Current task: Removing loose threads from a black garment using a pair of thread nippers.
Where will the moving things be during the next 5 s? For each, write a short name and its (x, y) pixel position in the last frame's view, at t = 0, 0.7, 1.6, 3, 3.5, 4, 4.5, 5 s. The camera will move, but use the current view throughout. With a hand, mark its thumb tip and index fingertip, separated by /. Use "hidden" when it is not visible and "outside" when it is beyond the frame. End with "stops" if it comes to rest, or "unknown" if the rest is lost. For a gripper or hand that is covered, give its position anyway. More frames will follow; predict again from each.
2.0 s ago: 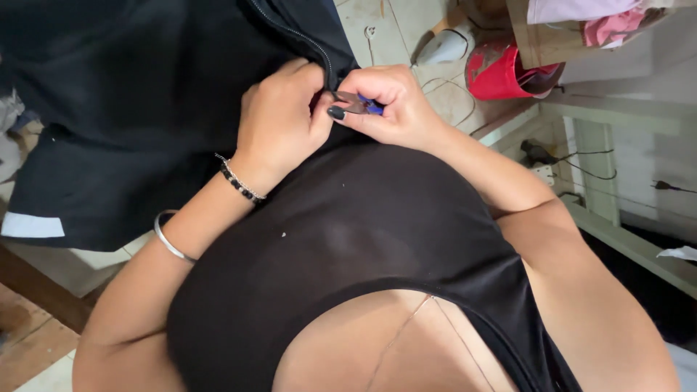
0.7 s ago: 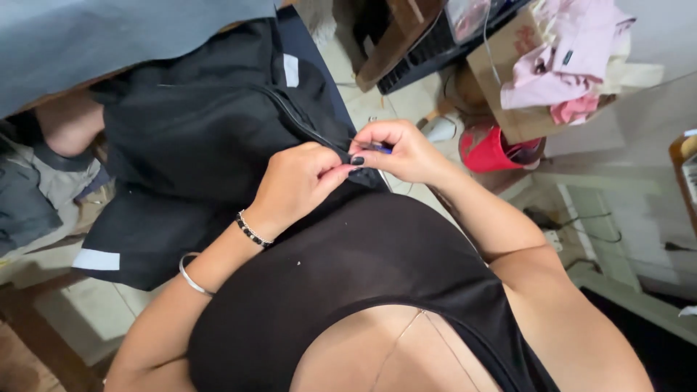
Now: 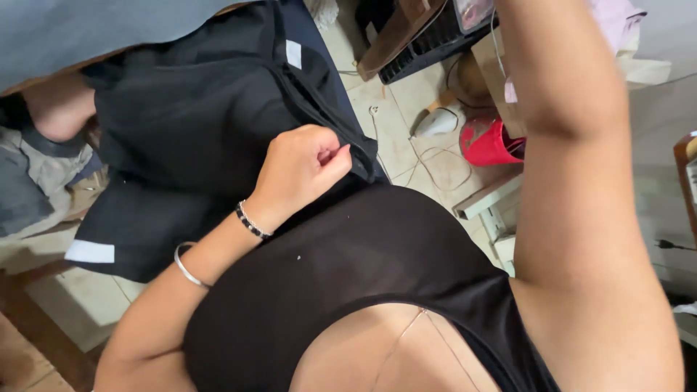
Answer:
black garment with reflective patches: (207, 131) (217, 139) (217, 152) (229, 138) (222, 131) (218, 142) (230, 145) (224, 140)
left hand: (351, 149)/(327, 163) (329, 152)/(304, 163) (335, 210)/(306, 217) (323, 199)/(298, 206) (357, 177)/(324, 166) (343, 185)/(307, 193) (328, 195)/(305, 198) (319, 170)/(300, 181)
right hand: (363, 68)/(384, 38) (334, 162)/(359, 141) (361, 191)/(395, 177) (364, 118)/(368, 123) (362, 180)/(368, 161) (347, 209)/(379, 161) (368, 113)/(351, 113) (357, 201)/(358, 169)

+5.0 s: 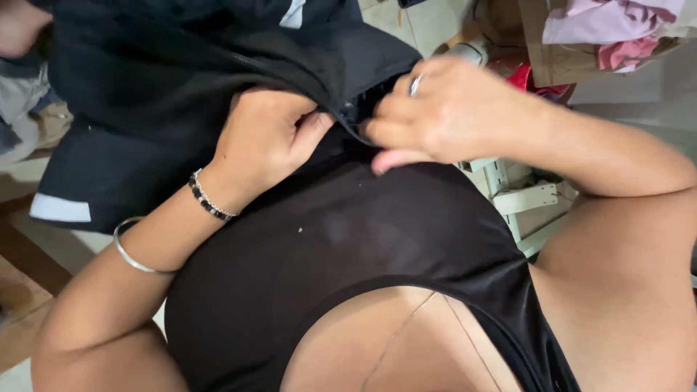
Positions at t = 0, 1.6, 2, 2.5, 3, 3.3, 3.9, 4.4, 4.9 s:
black garment with reflective patches: (207, 76) (197, 79) (222, 71) (224, 62) (222, 73) (217, 46) (198, 50) (186, 63) (171, 78)
left hand: (326, 120)/(303, 132) (344, 117)/(323, 128) (339, 113)/(309, 135) (349, 137)/(307, 148) (304, 142)/(280, 156) (334, 108)/(275, 124) (315, 98)/(293, 102) (297, 90)/(276, 118) (280, 119)/(262, 128)
right hand: (372, 165)/(376, 124) (348, 154)/(364, 60) (366, 82)/(356, 78) (364, 130)/(368, 113) (403, 7)/(389, 4) (374, 126)/(372, 101) (370, 133)/(358, 117) (361, 146)/(361, 101) (302, 126)/(310, 88)

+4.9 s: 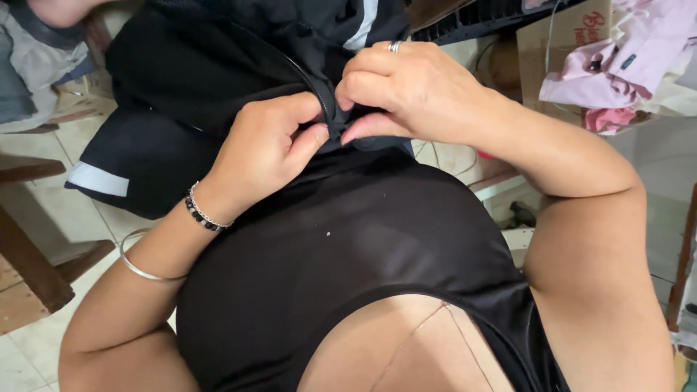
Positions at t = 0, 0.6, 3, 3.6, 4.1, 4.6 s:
black garment with reflective patches: (234, 76) (238, 87) (234, 91) (237, 83) (251, 88) (259, 86)
left hand: (320, 128)/(304, 134) (360, 154)/(324, 139) (360, 110)/(354, 118) (327, 151)/(293, 147) (302, 153)/(263, 166) (259, 162)/(224, 181)
right hand: (344, 137)/(355, 105) (355, 127)/(346, 118) (350, 158)/(367, 73) (353, 127)/(362, 115) (375, 84)/(391, 79) (463, 33)/(464, 42)

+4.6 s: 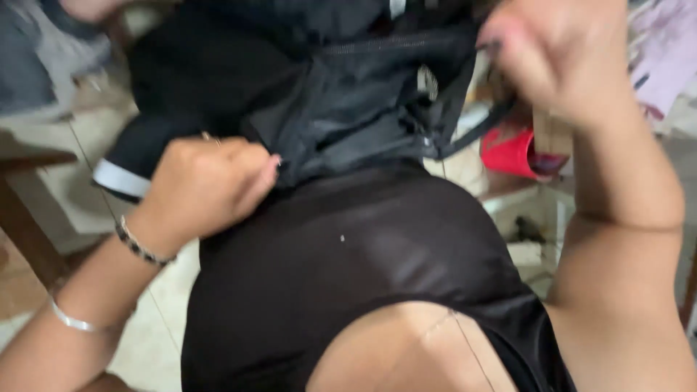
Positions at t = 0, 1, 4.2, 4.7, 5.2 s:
black garment with reflective patches: (283, 87) (240, 115) (303, 75) (320, 97) (329, 100)
left hand: (277, 162)/(241, 178) (323, 185)/(273, 189) (306, 113)/(317, 102) (298, 75)/(280, 22) (302, 69)/(282, 36)
right hand: (486, 45)/(486, 55) (329, 202)/(359, 153) (403, 11)/(428, 27) unknown

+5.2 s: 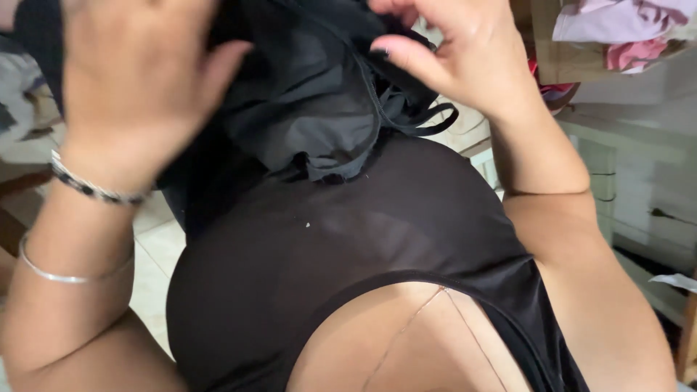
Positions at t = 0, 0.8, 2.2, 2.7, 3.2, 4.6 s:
black garment with reflective patches: (278, 82) (203, 96) (197, 85) (219, 89) (168, 92) (234, 86)
left hand: (239, 51)/(203, 16) (312, 100)/(317, 99) (299, 115)/(268, 138) (247, 159)/(220, 176) (324, 97)/(314, 90) (359, 177)/(296, 187)

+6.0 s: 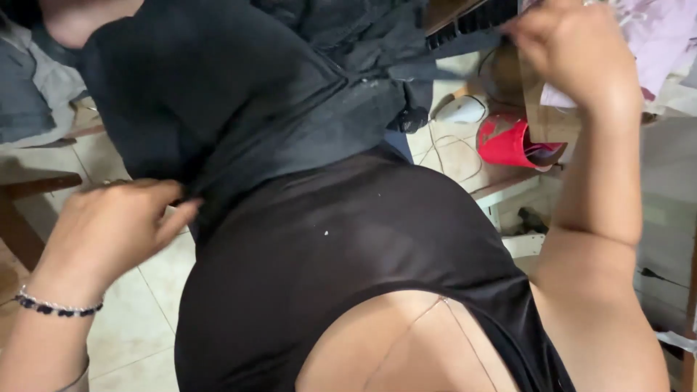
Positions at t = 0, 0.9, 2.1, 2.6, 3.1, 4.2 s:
black garment with reflective patches: (256, 93) (229, 81) (244, 104) (237, 100) (247, 107) (232, 100)
left hand: (191, 210)/(157, 222) (333, 121)/(294, 133) (253, 158)/(229, 177) (316, 140)/(290, 158) (231, 158)/(205, 173) (336, 170)/(280, 157)
right hand: (521, 38)/(509, 28) (371, 90)/(350, 51) unknown

